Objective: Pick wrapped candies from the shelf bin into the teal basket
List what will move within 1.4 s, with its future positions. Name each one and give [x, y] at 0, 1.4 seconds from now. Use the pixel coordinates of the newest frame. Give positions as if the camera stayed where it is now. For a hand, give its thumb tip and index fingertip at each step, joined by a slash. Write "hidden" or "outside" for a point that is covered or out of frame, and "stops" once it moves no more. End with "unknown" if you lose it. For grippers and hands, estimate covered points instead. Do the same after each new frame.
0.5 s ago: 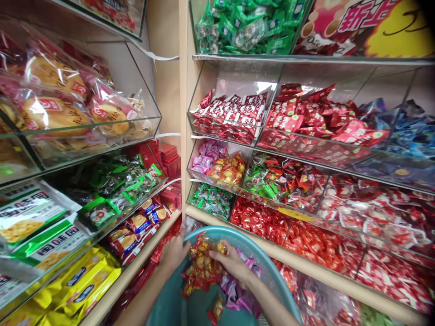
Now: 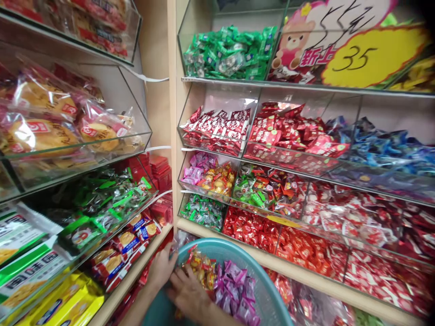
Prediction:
teal plastic basket: [216, 295] [217, 308]
right hand: [170, 297]/[171, 294] [178, 316]/[175, 310]

